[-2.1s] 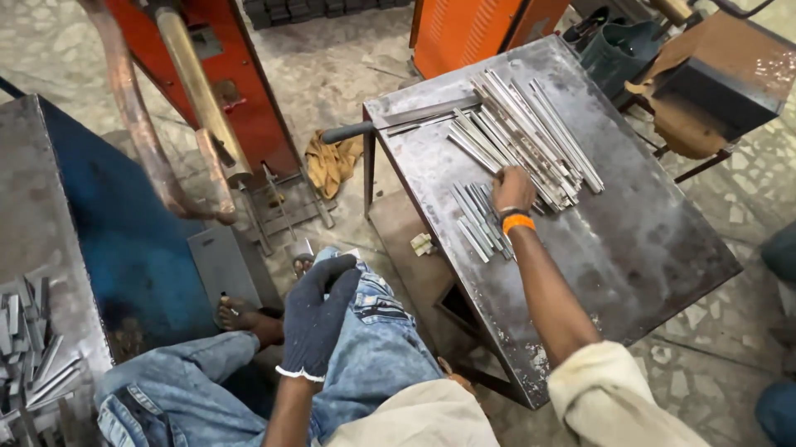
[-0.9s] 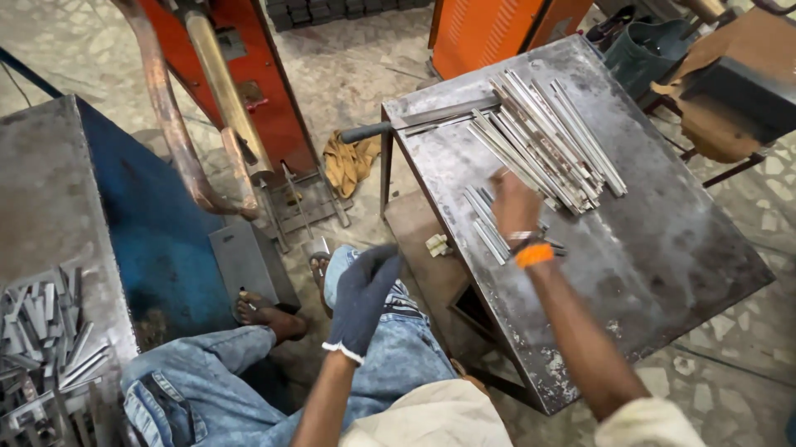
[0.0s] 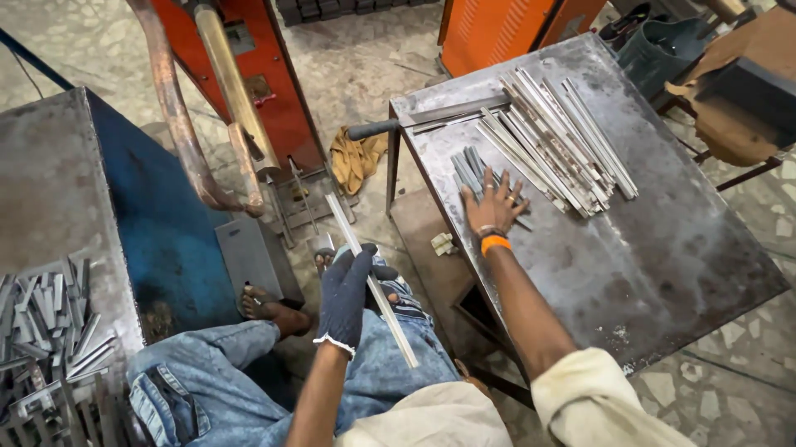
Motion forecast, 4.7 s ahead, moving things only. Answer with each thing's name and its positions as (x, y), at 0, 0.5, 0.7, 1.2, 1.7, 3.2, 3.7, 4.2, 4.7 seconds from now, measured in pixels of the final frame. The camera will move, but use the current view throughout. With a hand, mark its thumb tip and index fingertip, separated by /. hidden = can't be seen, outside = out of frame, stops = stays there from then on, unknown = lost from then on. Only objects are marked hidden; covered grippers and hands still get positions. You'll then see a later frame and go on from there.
long metal strip: (372, 279) (351, 287) (344, 292) (316, 296) (205, 326) (156, 284) (154, 286) (149, 288) (143, 281)
short metal strip: hidden hidden hidden (483, 166) (376, 220) (308, 217) (344, 238) (291, 226) (282, 222)
left hand: (363, 254)/(375, 249) (343, 261)/(353, 249) (334, 266)/(343, 255) (305, 273)/(316, 264) (221, 309)/(215, 301) (201, 259)/(190, 258) (191, 261)/(187, 260) (189, 260)/(185, 259) (187, 255)/(176, 252)
right hand: (464, 189)/(490, 166) (453, 189)/(460, 185) (451, 182)/(462, 180) (471, 161)/(475, 166) (371, 211)/(365, 198) (275, 213)/(283, 198) (320, 204)/(328, 195) (285, 230)/(287, 196) (273, 223)/(274, 196)

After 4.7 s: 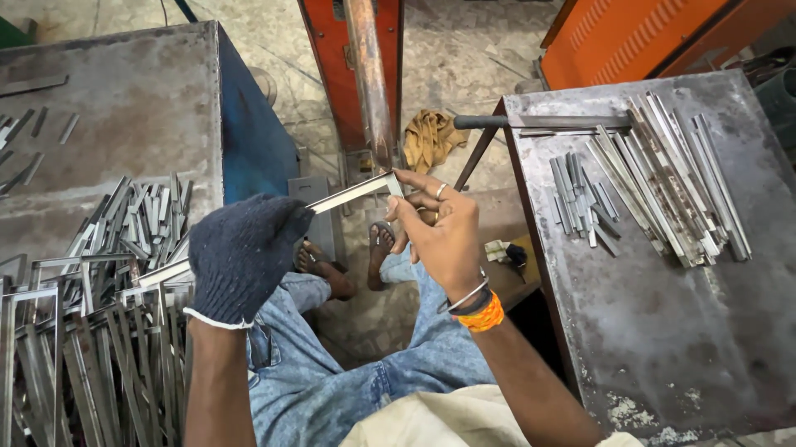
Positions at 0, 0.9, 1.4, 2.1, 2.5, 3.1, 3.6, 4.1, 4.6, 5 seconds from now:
long metal strip: (264, 231) (272, 227) (339, 235) (386, 239) (376, 265) (381, 284) (374, 296) (364, 298) (471, 225) (513, 186)
short metal strip: (400, 204) (404, 205) (474, 220) hidden hidden (313, 310) (274, 294) (255, 323) (452, 275) (639, 230)
short metal strip: hidden hidden hidden hidden hidden (566, 202) (523, 216) (446, 237) (352, 233) (351, 208)
left hand: (309, 215)/(297, 210) (316, 205)/(304, 200) (320, 246)/(319, 233) (337, 249)/(310, 233) (396, 263)/(395, 248) (412, 277)/(406, 285) (424, 272)/(424, 264) (410, 261)/(401, 250) (355, 242)/(348, 234) (356, 226)/(375, 224)
right hand: (394, 203)/(396, 174) (398, 196)/(402, 160) (469, 210)/(488, 169) (387, 252)/(387, 240) (463, 240)/(467, 231) (547, 203)/(550, 201) (507, 213)/(514, 207) (444, 257)/(440, 232) (475, 201)/(460, 197) (441, 180)/(425, 165)

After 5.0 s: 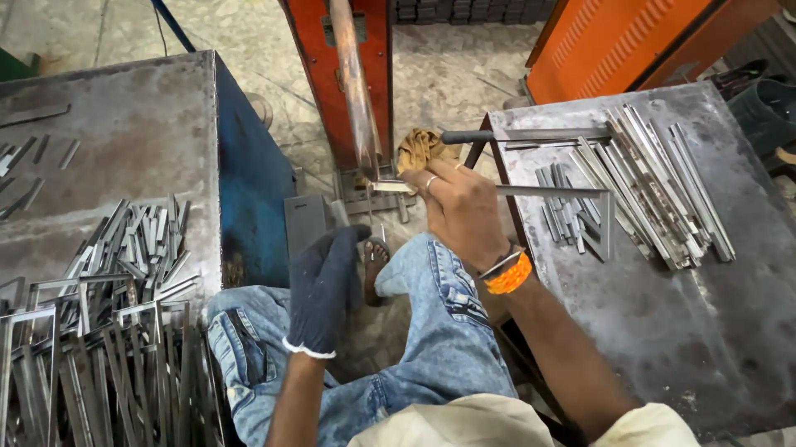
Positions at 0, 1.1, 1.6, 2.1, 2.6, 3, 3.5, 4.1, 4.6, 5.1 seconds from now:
long metal strip: (491, 190) (490, 180) (488, 181) (491, 178) (495, 179) (493, 178) (492, 178) (369, 264) (370, 264) (351, 263)
short metal strip: (608, 226) (608, 208) (600, 207) (605, 204) (612, 205) (607, 203) (604, 204) (463, 224) (467, 282) (454, 296)
short metal strip: (341, 217) (365, 214) (373, 209) (376, 207) (375, 209) (376, 209) (375, 209) (259, 264) (279, 201) (264, 192)
left hand: (345, 234)/(364, 232) (374, 229)/(353, 195) (380, 215)/(363, 181) (382, 210)/(371, 182) (381, 212)/(371, 184) (379, 208)/(371, 182) (382, 207)/(354, 169) (375, 252)/(391, 244) (381, 261)/(380, 244) (369, 263)/(366, 250)
right hand: (424, 187)/(408, 174) (426, 190)/(404, 176) (423, 190)/(402, 178) (424, 189)/(402, 174) (426, 191)/(402, 178) (422, 188)/(403, 177) (409, 187)/(403, 175) (434, 257)/(430, 266) (595, 211)/(604, 205) (595, 220)/(602, 219)

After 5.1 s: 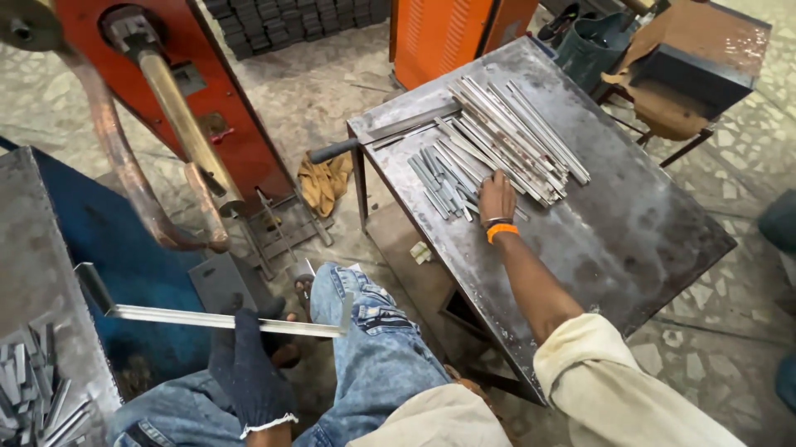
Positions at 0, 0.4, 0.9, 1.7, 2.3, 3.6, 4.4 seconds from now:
long metal strip: (226, 322) (203, 339) (182, 402) (214, 389) (246, 366) (345, 256) (349, 253)
short metal strip: (346, 313) (327, 375) outside outside (367, 413) (409, 197) (415, 186)
short metal strip: (93, 288) (85, 260) (119, 269) (165, 262) (159, 273) (231, 271) (235, 270)
long metal strip: (475, 168) (465, 150) (305, 335) (278, 348) (295, 307) (325, 192) (331, 193)
left hand: (243, 315)/(243, 301) (208, 342)/(198, 320) (182, 395)/(155, 358) (219, 386)/(190, 355) (254, 367)/(229, 341) (221, 256)/(213, 239) (224, 263)/(209, 245)
right hand: (480, 188)/(486, 186) (476, 166)/(479, 166) (279, 312)/(272, 265) (250, 326)/(243, 279) (271, 292)/(251, 255) (270, 228)/(251, 215) (277, 229)/(256, 215)

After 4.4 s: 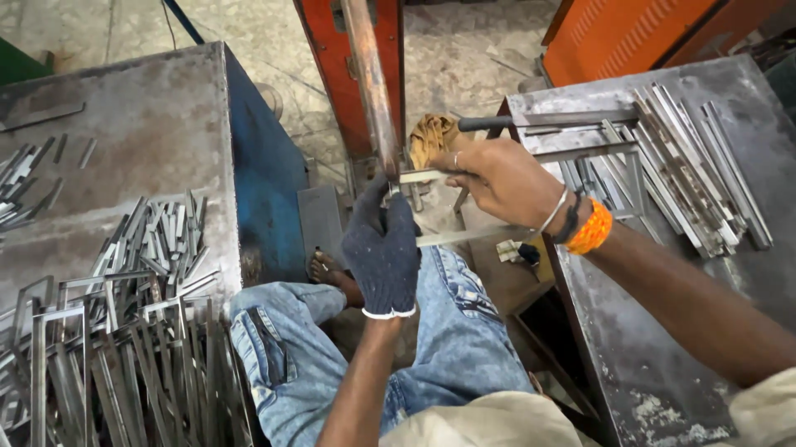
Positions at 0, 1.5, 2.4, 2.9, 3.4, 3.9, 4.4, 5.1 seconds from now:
long metal strip: (520, 230) (327, 345) (306, 295) (287, 278) (296, 274) (24, 396) outside hidden
short metal strip: (636, 181) (444, 275) (417, 219) (398, 204) (403, 200) outside outside hidden
short metal strip: (400, 209) (180, 346) (164, 314) (147, 296) (157, 291) (52, 296) outside hidden
long metal strip: (520, 161) (304, 268) (282, 231) (261, 216) (271, 212) (98, 363) (14, 427) hidden
left hand: (395, 198)/(384, 176) (362, 241)/(362, 229) (297, 180)/(337, 194) (289, 169)/(323, 182) (297, 187)/(330, 195) (147, 316)/(110, 325) (189, 319)/(176, 317) (496, 280)/(490, 263)
right hand: (449, 181)/(430, 160) (432, 261)/(441, 212) (402, 201)/(405, 181) (385, 185)/(388, 168) (394, 184)/(408, 148) (364, 295)/(381, 289) (398, 267)/(408, 266) (623, 207)/(627, 206)

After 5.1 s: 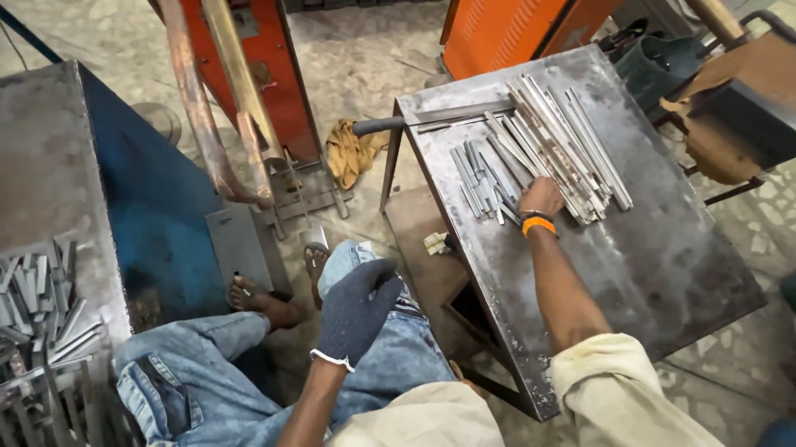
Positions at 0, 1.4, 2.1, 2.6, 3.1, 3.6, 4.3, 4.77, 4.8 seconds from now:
long metal strip: (520, 174) (263, 299) (61, 301) (52, 267) (62, 270) (245, 260) (305, 288) (278, 285) (277, 285)
short metal strip: hidden (485, 197) (277, 231) (272, 215) (281, 212) (398, 242) (425, 278) (400, 299) (400, 304)
left hand: (396, 281)/(391, 264) (286, 275)/(291, 274) (201, 244)/(193, 229) (194, 219)/(191, 205) (198, 221)/(195, 209) (247, 270)/(245, 247) (275, 277)/(289, 262) (253, 272)/(264, 255) (252, 271)/(262, 254)
right hand: (528, 190)/(532, 188) (469, 194)/(480, 191) (274, 235)/(266, 202) (264, 211)/(259, 180) (277, 215)/(287, 153) (393, 242)/(412, 204) (467, 207)/(468, 209) (470, 199)/(475, 197) (470, 199)/(476, 197)

